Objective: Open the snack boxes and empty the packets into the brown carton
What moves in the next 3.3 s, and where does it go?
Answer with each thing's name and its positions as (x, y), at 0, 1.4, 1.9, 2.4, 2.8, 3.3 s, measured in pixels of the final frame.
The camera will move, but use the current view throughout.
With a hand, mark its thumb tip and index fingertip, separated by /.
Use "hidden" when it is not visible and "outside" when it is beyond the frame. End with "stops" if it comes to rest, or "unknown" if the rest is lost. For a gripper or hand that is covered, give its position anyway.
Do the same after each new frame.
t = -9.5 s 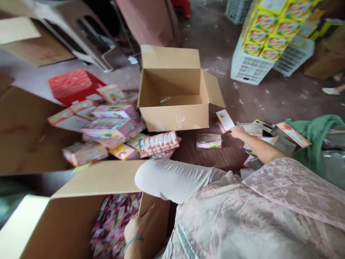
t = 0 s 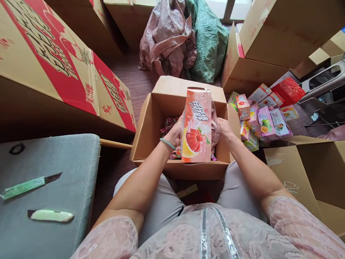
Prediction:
pink grapefruit snack box: (197, 125) (190, 113) (275, 189) hidden hidden hidden
yellow and white snack box: hidden hidden (248, 158) (248, 158) (248, 158) (248, 173)
right hand: (210, 111)/(214, 121) (228, 110)/(224, 110) (273, 179)/(279, 183) (249, 185)/(253, 178) (238, 168)/(243, 153) (246, 176)/(249, 174)

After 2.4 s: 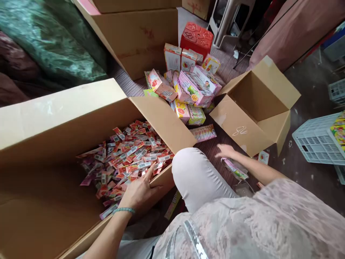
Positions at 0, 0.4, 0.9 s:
yellow and white snack box: (203, 133) (203, 133) (210, 145)
right hand: (216, 155)/(216, 146) (205, 144)/(201, 127) (211, 148)/(214, 143)

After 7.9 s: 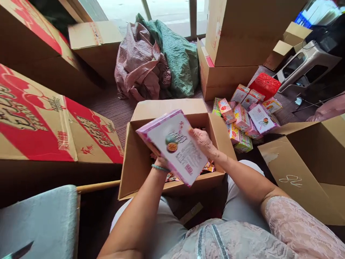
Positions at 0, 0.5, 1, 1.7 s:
purple passion fruit snack box: (174, 146) (197, 145) (182, 142) (171, 131)
left hand: (165, 131)/(178, 130) (168, 132)/(184, 130) (162, 133)/(168, 133) (151, 131)/(161, 127)

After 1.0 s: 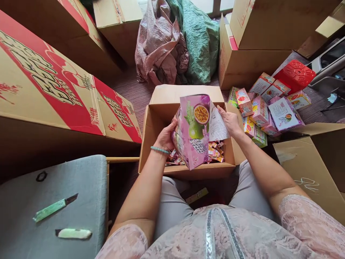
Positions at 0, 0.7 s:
purple passion fruit snack box: (196, 130) (186, 118)
left hand: (179, 118)/(184, 119) (168, 115)/(177, 112)

